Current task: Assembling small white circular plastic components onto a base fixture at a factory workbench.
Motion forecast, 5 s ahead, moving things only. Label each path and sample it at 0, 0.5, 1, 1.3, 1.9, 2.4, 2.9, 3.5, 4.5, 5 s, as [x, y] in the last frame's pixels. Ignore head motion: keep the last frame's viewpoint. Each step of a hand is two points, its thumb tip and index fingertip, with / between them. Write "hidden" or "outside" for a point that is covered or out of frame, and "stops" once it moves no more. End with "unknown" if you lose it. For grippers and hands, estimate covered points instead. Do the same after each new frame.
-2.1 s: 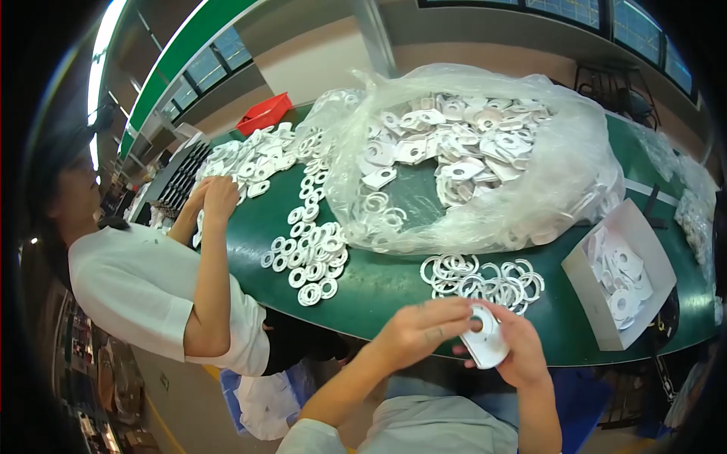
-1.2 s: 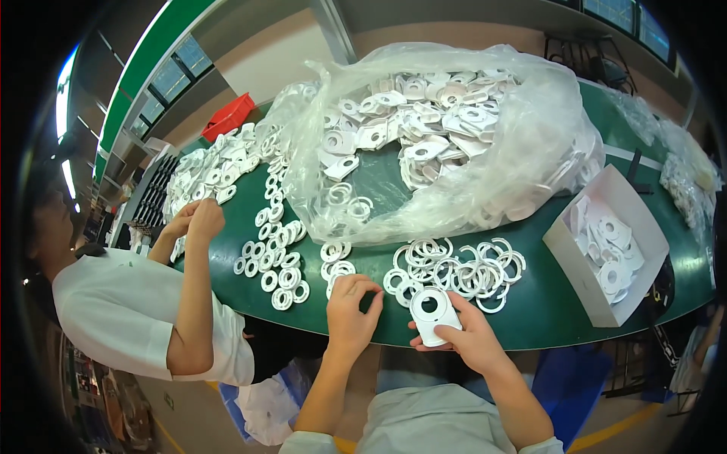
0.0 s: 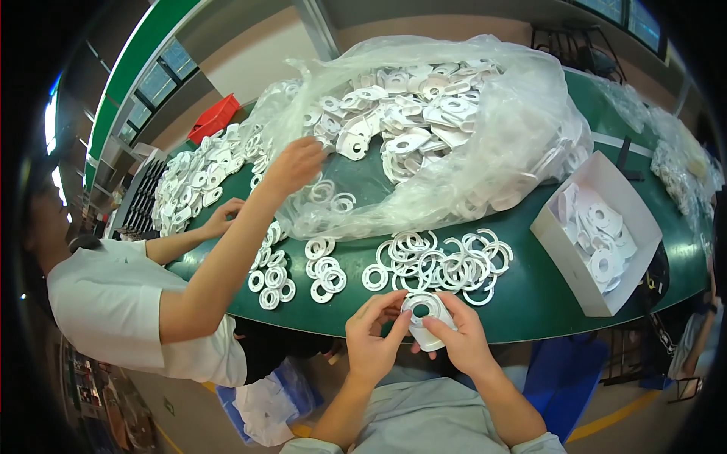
white plastic base plate: [428, 320] [487, 321] [477, 318] [472, 314] [459, 312] [451, 318] [450, 321] [458, 318] [451, 330] [449, 327]
white C-shaped clip ring: hidden [442, 269] [416, 211] [422, 211] [420, 241] [443, 299] [444, 305] [456, 304] [453, 315] [446, 319]
left hand: [407, 312]/[402, 291] [450, 266]/[446, 259] [408, 196]/[416, 195] [419, 206]/[422, 199] [429, 229]/[428, 216] [450, 284]/[452, 274] [455, 294]/[458, 280] [431, 307]/[439, 296] [440, 322]/[450, 305] [445, 321]/[449, 301]
right hand: [428, 319]/[420, 301] [491, 315]/[482, 304] [483, 311]/[472, 301] [476, 307]/[466, 297] [464, 304]/[454, 295] [473, 295]/[443, 291] [452, 320]/[442, 293] [459, 323]/[453, 295] [456, 318]/[443, 323] [472, 304]/[449, 319]

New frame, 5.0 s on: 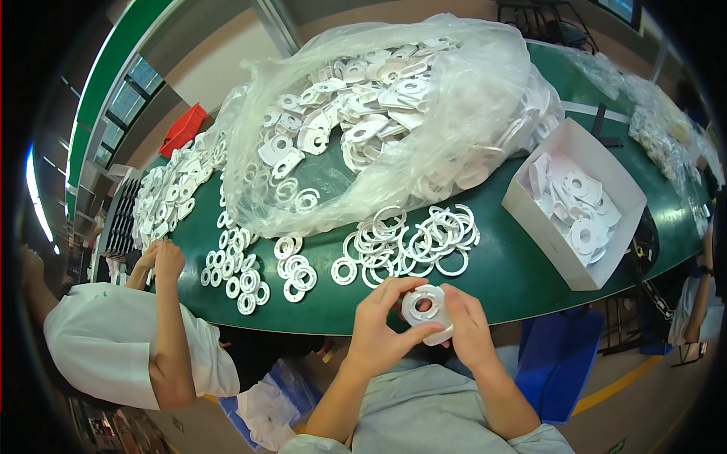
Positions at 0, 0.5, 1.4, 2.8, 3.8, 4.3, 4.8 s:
white plastic base plate: [428, 313] [617, 245] [585, 238] stops
white plastic base plate: hidden hidden [423, 284] [477, 308] [455, 300] [440, 304] [441, 303]
white round plastic insert: [344, 271] [343, 270] hidden [473, 295] [450, 289] [437, 292] [437, 290]
white C-shaped clip ring: hidden hidden hidden hidden [396, 221] [399, 255] [418, 288]
left hand: [423, 308]/[424, 287] [342, 273]/[336, 255] [398, 262]/[402, 247] [432, 295]/[446, 279] [403, 215]/[418, 204] [405, 234]/[407, 234] [426, 273]/[430, 261]
right hand: [449, 288]/[428, 305] [626, 232]/[628, 211] [464, 312]/[481, 244] [481, 304]/[473, 289] [461, 293]/[449, 279] [451, 296]/[434, 284] [447, 302]/[435, 281]

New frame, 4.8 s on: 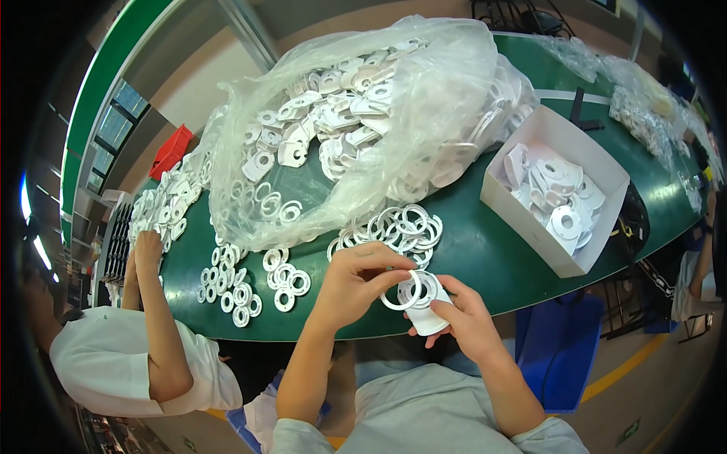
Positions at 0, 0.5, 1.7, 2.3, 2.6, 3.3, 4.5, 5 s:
white plastic base plate: [426, 303] [421, 310] [424, 308] [428, 315] [424, 319] [428, 329] [583, 219] [572, 224]
white round plastic insert: hidden hidden hidden hidden hidden hidden [319, 203] [355, 259]
white C-shaped clip ring: [400, 289] [410, 295] [415, 295] [419, 304] [419, 309] [420, 322] hidden hidden
left hand: [406, 275]/[409, 263] [415, 284]/[420, 271] [389, 301]/[391, 281] [398, 307]/[401, 294] [401, 312]/[402, 293] [406, 330]/[404, 303] [318, 200]/[327, 185] [340, 149]/[334, 140]
right hand: [431, 302]/[419, 282] [437, 296]/[415, 284] [425, 311]/[415, 286] [425, 318]/[419, 299] [427, 304]/[415, 310] [440, 306]/[428, 318] [593, 208]/[601, 179] [540, 271]/[536, 243]

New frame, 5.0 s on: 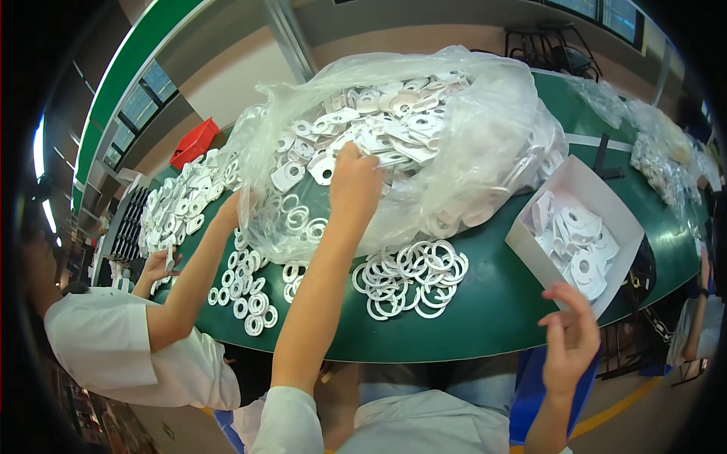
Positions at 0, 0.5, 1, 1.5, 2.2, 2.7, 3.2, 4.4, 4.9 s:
white plastic base plate: hidden [440, 313] [440, 326] [445, 333] [475, 319] [471, 323] [457, 321] [451, 326] [454, 331]
white round plastic insert: [385, 285] [421, 357] [440, 314] [445, 320] [475, 307] [469, 309] [457, 307] [451, 312] hidden
white C-shaped clip ring: hidden hidden hidden hidden [435, 247] [443, 258] [454, 305] [451, 309] [452, 317]
left hand: [381, 173]/[376, 163] [425, 364]/[432, 336] [424, 342]/[443, 326] [434, 358]/[448, 326] [421, 248]/[424, 244] [428, 254]/[433, 247] [435, 294]/[438, 287] [432, 303]/[439, 295] [433, 317]/[439, 304]
right hand: [557, 317]/[557, 291] [447, 318]/[443, 298] [449, 323]/[435, 310] [452, 325]/[444, 311] [483, 312]/[474, 302] [480, 309]/[466, 304] [484, 298]/[457, 303] [451, 329]/[447, 307] [450, 326]/[447, 314]

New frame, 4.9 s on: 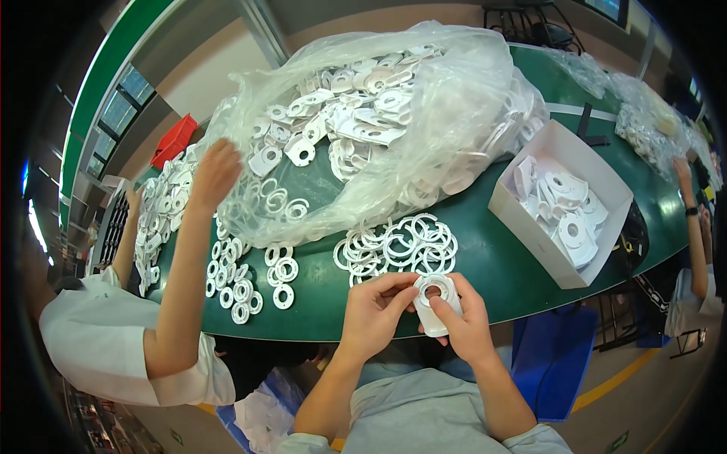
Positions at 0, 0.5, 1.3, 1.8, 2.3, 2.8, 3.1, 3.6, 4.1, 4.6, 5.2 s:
white plastic base plate: [437, 304] [431, 309] [431, 320] [430, 300] [433, 301] [432, 301] [431, 306] [429, 308] [444, 303] [580, 233] [574, 240]
white round plastic insert: [283, 296] [283, 296] [283, 296] [283, 296] [283, 296] [283, 296] [283, 296] [283, 296] [283, 296] [290, 267] [333, 264]
left hand: [414, 290]/[419, 277] [413, 298]/[416, 278] [419, 297]/[420, 290] [423, 312]/[419, 279] [428, 308]/[426, 283] [423, 303]/[423, 278] [413, 301]/[421, 284] [415, 300]/[420, 286] [427, 311]/[427, 289] [296, 277]/[289, 271] [343, 130]/[326, 124]
right hand: [432, 299]/[428, 287] [437, 292]/[425, 294] [435, 300]/[422, 307] [433, 308]/[424, 286] [436, 307]/[429, 287] [440, 301]/[429, 286] [446, 287]/[426, 290] [446, 285]/[429, 301] [468, 282]/[443, 287] [599, 209]/[601, 197] [586, 260]/[585, 236]

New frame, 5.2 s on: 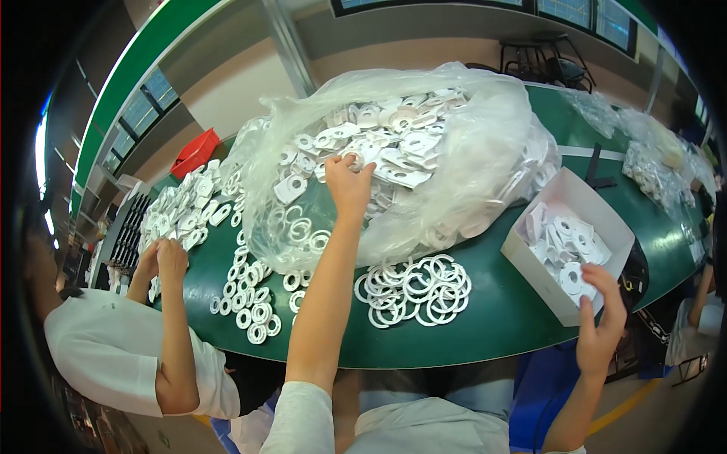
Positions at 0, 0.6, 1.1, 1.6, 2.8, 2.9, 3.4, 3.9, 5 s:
white plastic base plate: [354, 162] [431, 338] [445, 318] [442, 313] [462, 357] [464, 355] [451, 358] stops
white round plastic insert: [356, 295] [432, 296] [445, 334] [434, 321] [455, 351] [455, 348] [442, 350] [439, 351] hidden
white C-shaped clip ring: hidden hidden hidden hidden hidden hidden [437, 337] [440, 350] [447, 353]
left hand: [370, 166]/[353, 158] [417, 318]/[429, 299] [412, 327]/[422, 319] [427, 339]/[431, 320] [435, 307]/[448, 271] [433, 307]/[448, 270] [422, 352]/[449, 318] [424, 365]/[456, 335] [432, 362]/[439, 341]
right hand: [587, 299]/[587, 277] [447, 336]/[447, 299] [453, 310]/[449, 297] [455, 306]/[452, 292] [464, 352]/[454, 342] [465, 350]/[455, 340] [460, 344]/[442, 339] [459, 341]/[437, 340] [453, 370]/[447, 343]

